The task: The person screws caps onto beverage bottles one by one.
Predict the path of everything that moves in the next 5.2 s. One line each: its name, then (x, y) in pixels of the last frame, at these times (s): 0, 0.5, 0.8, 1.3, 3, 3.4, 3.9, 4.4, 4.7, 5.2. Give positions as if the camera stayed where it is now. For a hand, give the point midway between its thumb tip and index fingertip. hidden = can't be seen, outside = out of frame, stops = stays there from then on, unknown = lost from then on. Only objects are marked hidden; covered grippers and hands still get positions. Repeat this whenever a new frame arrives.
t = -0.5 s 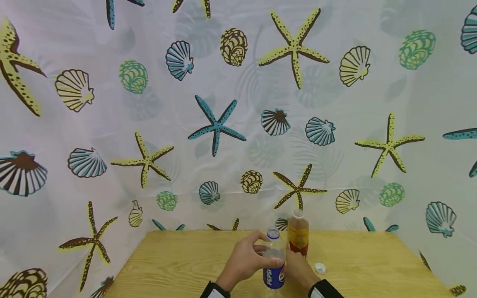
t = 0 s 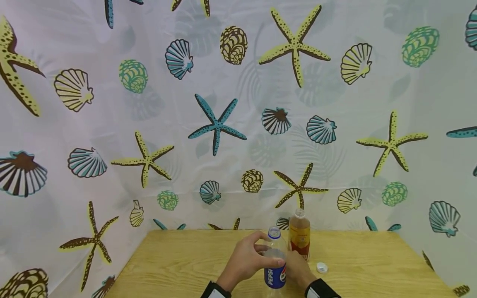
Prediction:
blue bottle cap: hidden hidden (292, 272) (300, 289) (299, 282) (292, 231) (284, 222) (274, 229) stops

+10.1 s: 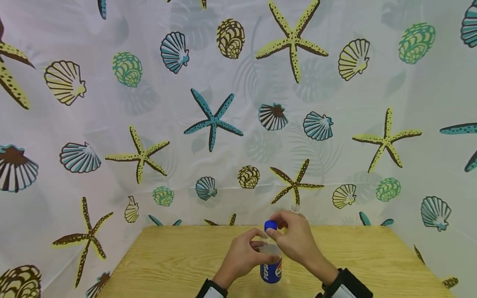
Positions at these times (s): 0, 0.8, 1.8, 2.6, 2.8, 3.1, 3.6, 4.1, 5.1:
clear Pepsi bottle with blue label: (271, 264) (242, 239) (171, 228) stops
blue bottle cap: (271, 226) (238, 206) (164, 200) stops
left hand: (273, 243) (243, 219) (173, 211) (173, 213) (174, 218) (181, 238) (200, 259) (244, 254) (253, 244)
right hand: (268, 223) (282, 220) (286, 229) (283, 234) (284, 234) (284, 236) (283, 241) (286, 243) (293, 217)

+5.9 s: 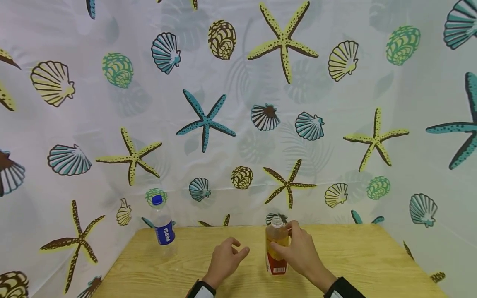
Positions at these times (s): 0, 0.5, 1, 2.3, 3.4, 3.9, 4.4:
amber tea bottle with red and yellow label: (277, 248) (265, 271) stops
white bottle cap: (309, 261) (309, 261) (309, 261) (306, 261) (287, 239) (270, 236) (266, 240)
left hand: (247, 244) (251, 250) (255, 255) (266, 253) stops
right hand: (276, 232) (265, 253) (265, 257) (303, 250) (281, 233) (269, 229) (261, 235)

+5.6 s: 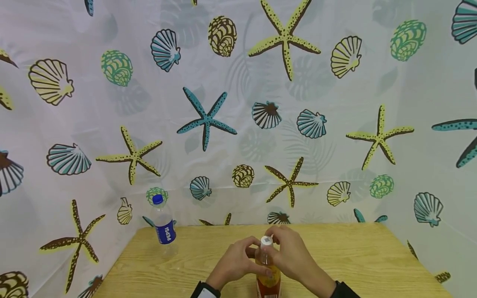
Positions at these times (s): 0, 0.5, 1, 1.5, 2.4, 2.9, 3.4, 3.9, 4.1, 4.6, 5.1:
amber tea bottle with red and yellow label: (268, 272) (268, 272) (268, 272) (267, 272) (267, 272) (268, 272) (268, 272) (267, 272) (268, 272) (264, 265) (217, 237)
white bottle cap: (267, 241) (266, 241) (266, 241) (266, 242) (266, 242) (266, 242) (266, 242) (266, 242) (266, 243) (256, 234) (212, 213)
left hand: (268, 254) (268, 255) (268, 254) (268, 254) (268, 255) (268, 254) (268, 255) (268, 255) (268, 255) (262, 247) (219, 223)

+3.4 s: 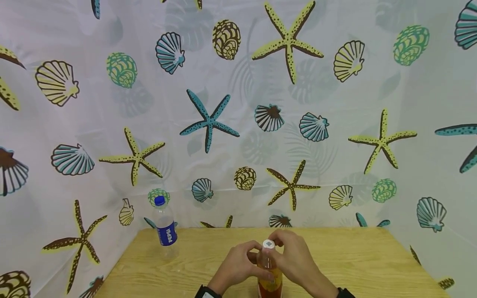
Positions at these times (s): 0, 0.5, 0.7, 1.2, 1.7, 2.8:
amber tea bottle with red and yellow label: (270, 275) (269, 275) (270, 275) (266, 268) (218, 239) hidden
white bottle cap: (268, 245) (268, 245) (268, 245) (258, 237) (213, 215) hidden
left hand: (270, 258) (270, 258) (270, 258) (263, 250) (221, 225) unknown
right hand: (265, 243) (265, 242) (265, 243) (266, 235) (274, 245) unknown

